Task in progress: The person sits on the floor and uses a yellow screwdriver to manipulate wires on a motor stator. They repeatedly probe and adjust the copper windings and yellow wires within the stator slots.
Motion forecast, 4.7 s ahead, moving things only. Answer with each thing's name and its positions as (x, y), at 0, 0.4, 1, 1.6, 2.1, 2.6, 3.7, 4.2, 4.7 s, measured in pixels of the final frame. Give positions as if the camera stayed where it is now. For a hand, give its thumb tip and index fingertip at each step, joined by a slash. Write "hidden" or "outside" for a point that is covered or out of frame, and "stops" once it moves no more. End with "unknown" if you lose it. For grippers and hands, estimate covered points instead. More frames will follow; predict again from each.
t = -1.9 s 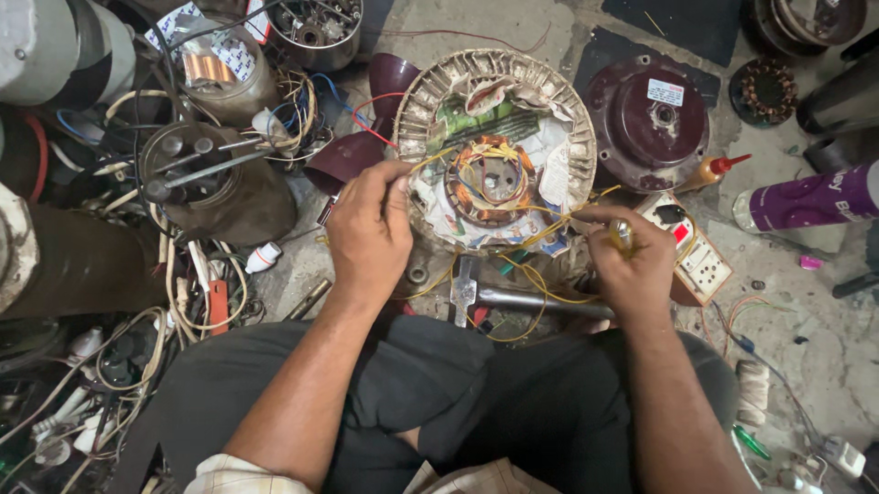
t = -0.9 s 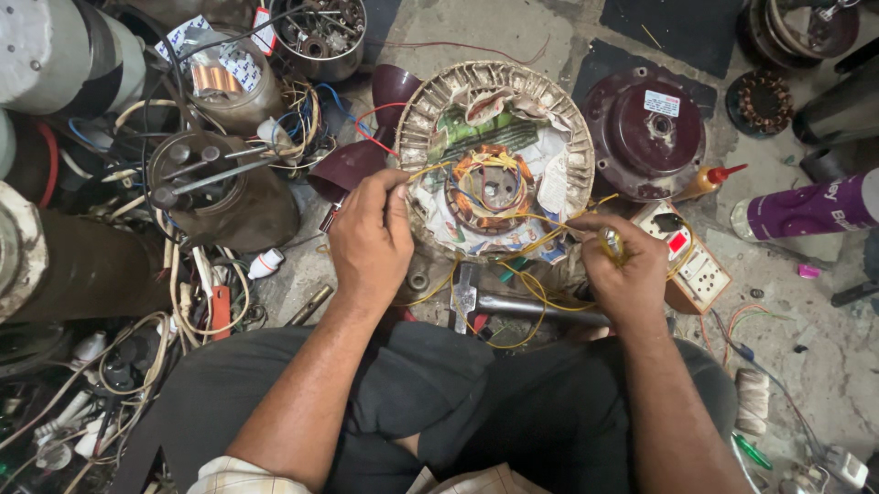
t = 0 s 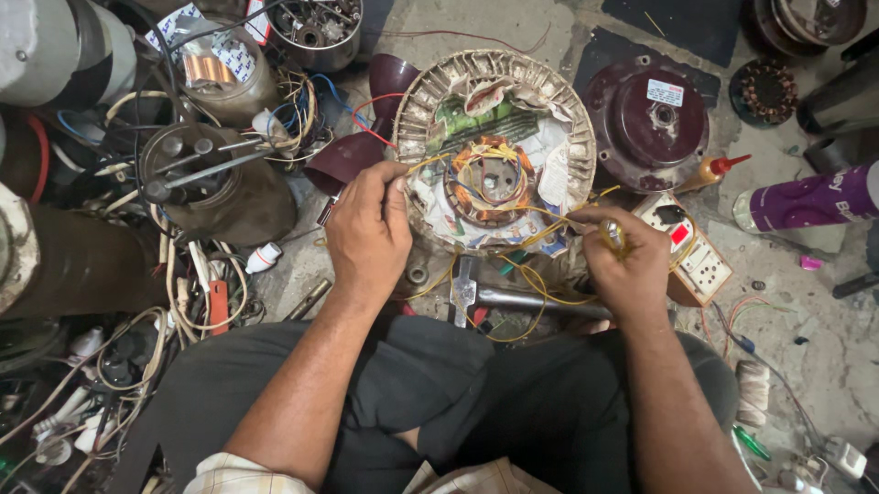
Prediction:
yellow screwdriver: (614, 236) (614, 237) (611, 236) (612, 238) (613, 238) (613, 239) (610, 241) (562, 248) (559, 246)
long yellow wire: (560, 218) (560, 220) (558, 219) (559, 220) (561, 221) (561, 221) (558, 222) (531, 236) (530, 237)
right hand: (592, 231)/(577, 216) (591, 231)/(575, 218) (590, 232)/(574, 217) (593, 235)/(576, 216) (592, 235)/(576, 218) (592, 236)/(576, 219) (591, 236)/(576, 216) (544, 232)/(537, 211) (549, 242)/(541, 212)

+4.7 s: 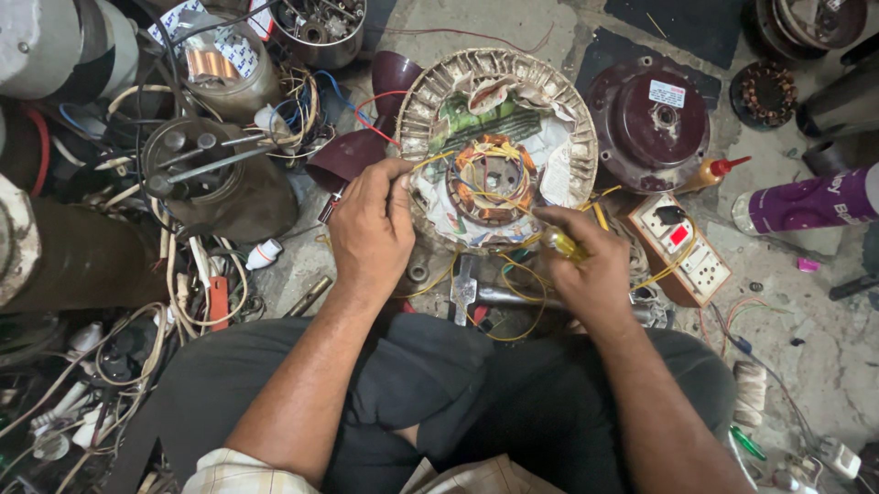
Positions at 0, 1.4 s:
yellow screwdriver: (562, 244) (610, 237)
long yellow wire: (533, 235) (560, 219)
right hand: (551, 240)/(544, 210) (590, 230)/(576, 213)

